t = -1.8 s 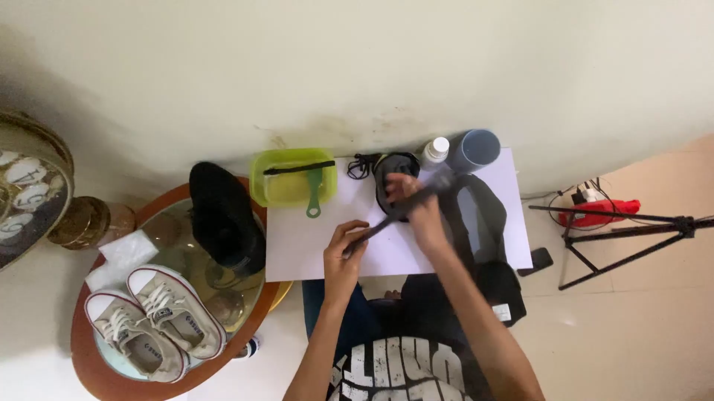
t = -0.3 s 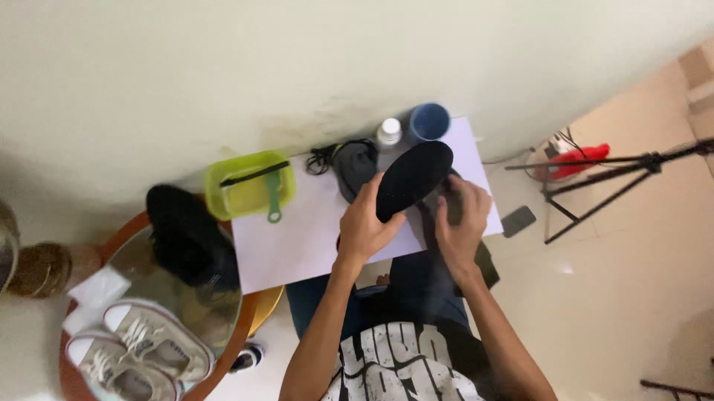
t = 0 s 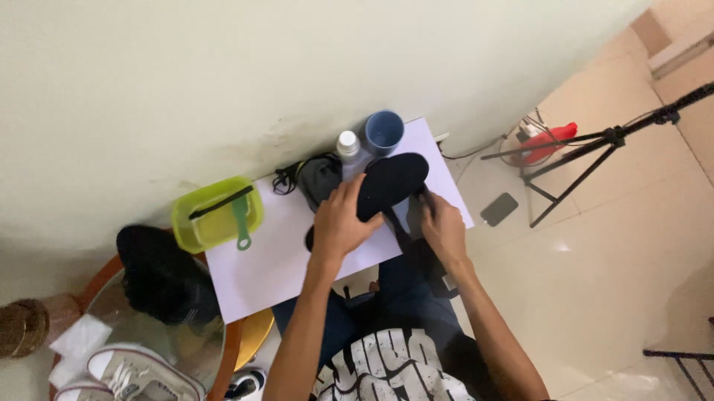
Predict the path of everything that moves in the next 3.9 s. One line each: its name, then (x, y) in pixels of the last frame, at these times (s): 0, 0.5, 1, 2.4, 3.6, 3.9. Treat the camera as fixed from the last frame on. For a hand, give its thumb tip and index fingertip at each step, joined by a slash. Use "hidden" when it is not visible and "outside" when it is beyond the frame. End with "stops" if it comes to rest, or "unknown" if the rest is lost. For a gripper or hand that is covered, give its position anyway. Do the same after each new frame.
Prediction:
black insole: (371, 197) (299, 227) (321, 242) (333, 240) (312, 240) hidden
black sneaker: (424, 237) (411, 244) (389, 243) (373, 243) stops
left hand: (380, 216)/(364, 174) (320, 247)/(322, 201) (342, 261)/(345, 231) (317, 270)/(322, 214) (313, 252)/(312, 213) (305, 243)/(312, 215)
right hand: (424, 203)/(422, 195) (394, 213)/(386, 199) (354, 223)/(345, 217) (338, 248)/(331, 214) (321, 255)/(320, 223) (325, 237)/(321, 228)

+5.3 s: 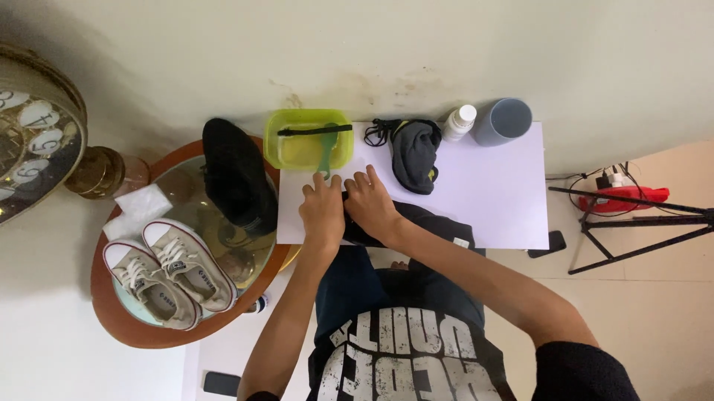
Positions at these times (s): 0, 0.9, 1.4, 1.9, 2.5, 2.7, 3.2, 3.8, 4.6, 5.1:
black sneaker: (399, 225) (397, 224) (415, 221) (410, 224) (409, 222) (410, 220) (410, 220) (406, 220) (407, 228) (410, 222)
grey and yellow cloth: (415, 155) (415, 155) (415, 155) (415, 155) (415, 155) (415, 155) (415, 155) (414, 152) (483, 187) (524, 172)
left hand: (328, 209)/(333, 193) (344, 204)/(343, 198) (349, 211)/(354, 205) (353, 207)/(360, 206) (357, 215)/(362, 205) (360, 214)/(365, 205) (358, 213)/(364, 204) (359, 214)/(363, 205) (440, 214)/(441, 192) (426, 247)/(463, 203)
right hand: (354, 198)/(359, 200) (402, 212)/(386, 186) (458, 229)/(451, 192) (420, 255)/(405, 213) (420, 231)/(407, 219) (417, 231)/(400, 214) (421, 252)/(417, 234) (411, 182)/(414, 145) (489, 189)/(493, 157) (502, 190)/(518, 161)

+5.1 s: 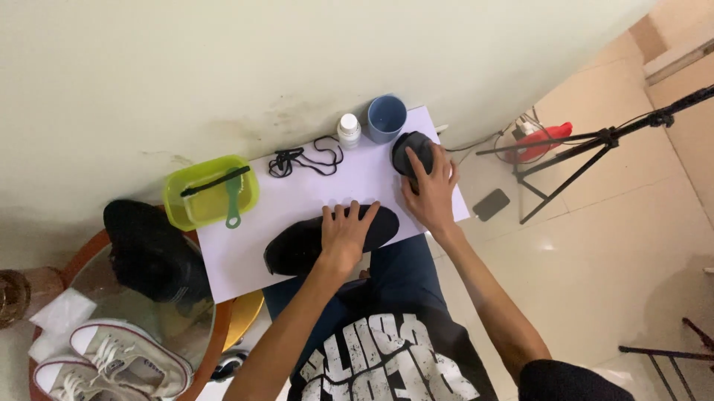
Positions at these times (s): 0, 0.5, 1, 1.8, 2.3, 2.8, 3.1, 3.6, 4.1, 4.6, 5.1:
black sneaker: (331, 237) (318, 211) (316, 223) (321, 227) (304, 246) (316, 238) (320, 233) (329, 226) (331, 220) stops
black toothbrush: (215, 182) (215, 182) (215, 182) (215, 182) (215, 182) (215, 182) (215, 182) (215, 182) (217, 177) (212, 178) (173, 179)
left hand: (355, 256)/(375, 202) (328, 212)/(305, 142) (290, 207)/(242, 205) (250, 204)/(283, 204) (325, 232)/(340, 226) (341, 234)/(355, 240) (339, 237)/(361, 244) (311, 277)/(327, 278) (234, 177)/(232, 163) (232, 170)/(229, 166) (148, 182)/(123, 169)
right hand: (405, 179)/(406, 148) (337, 245)/(343, 169) (326, 202)/(320, 175) (366, 185)/(339, 184) (320, 246)/(298, 205) (316, 190)/(307, 211) (331, 236)/(308, 207) (344, 228)/(327, 195) (336, 218)/(331, 199) (323, 232)/(326, 192) (358, 237)/(326, 187)

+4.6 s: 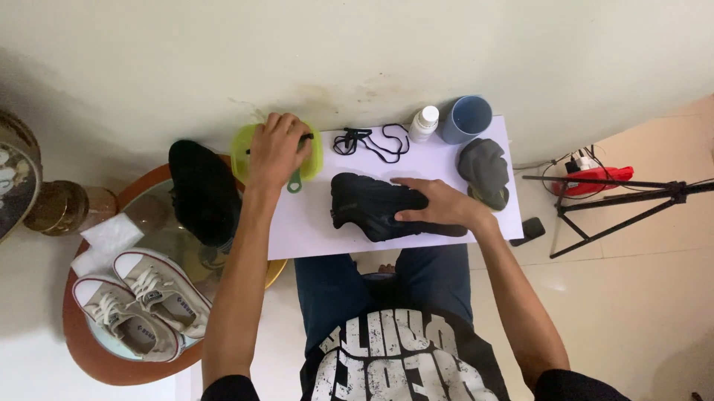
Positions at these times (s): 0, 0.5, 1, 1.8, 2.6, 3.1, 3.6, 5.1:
black toothbrush: (281, 144) (252, 135) (260, 159) (261, 160) (273, 172) (342, 221) (345, 213) (345, 224)
left hand: (306, 140)/(304, 135) (238, 132)/(221, 114) (244, 173)/(248, 163) (253, 180)/(254, 172) (269, 191)/(267, 174) (333, 220)/(330, 227) (341, 207)/(330, 214) (344, 226)/(339, 228)
right hand: (389, 218)/(394, 180) (411, 232)/(395, 175) (402, 203)/(398, 192) (400, 197)/(402, 194) (401, 175)/(399, 166) (384, 178)/(390, 172) (383, 189)/(390, 183) (383, 190)/(391, 187)

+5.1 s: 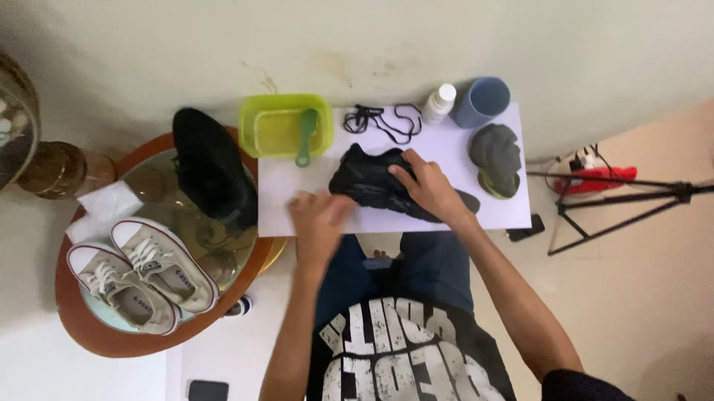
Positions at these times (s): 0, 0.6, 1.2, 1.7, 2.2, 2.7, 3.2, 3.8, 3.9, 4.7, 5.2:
black toothbrush: (355, 203) (323, 206) (375, 218) (345, 212) (366, 221) (372, 223) (338, 214) (344, 218) (333, 211) (376, 225) (343, 215)
left hand: (353, 205)/(348, 207) (316, 209)/(314, 213) (363, 223)/(357, 233) (341, 225)/(340, 238) (359, 236)/(353, 248) (369, 240)/(363, 253) (334, 232)/(334, 237) (339, 234)/(336, 240) (330, 229)/(330, 237) (368, 241)/(364, 242) (340, 230)/(340, 239)

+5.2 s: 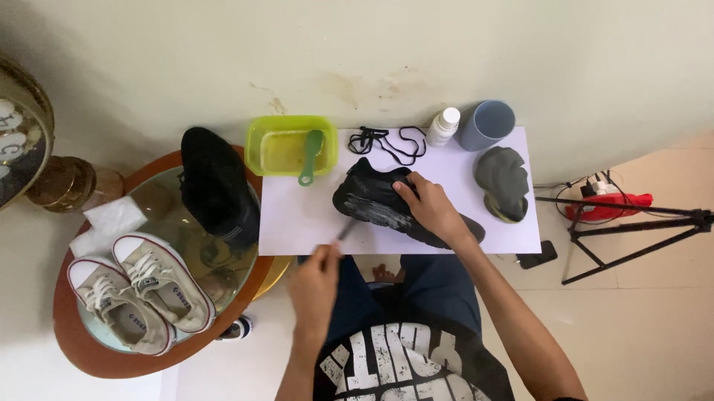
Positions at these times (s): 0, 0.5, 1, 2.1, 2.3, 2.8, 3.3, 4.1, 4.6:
black toothbrush: (343, 234) (360, 241) (382, 249) (386, 250) (375, 241) (322, 225) (338, 211) (333, 219) (316, 224)
left hand: (338, 250)/(339, 260) (354, 257)/(350, 265) (372, 269)/(373, 277) (384, 263)/(372, 284) (371, 252)/(364, 275) (319, 225)/(310, 253) (338, 211)/(332, 215) (329, 217)/(323, 217) (311, 222)/(307, 223)

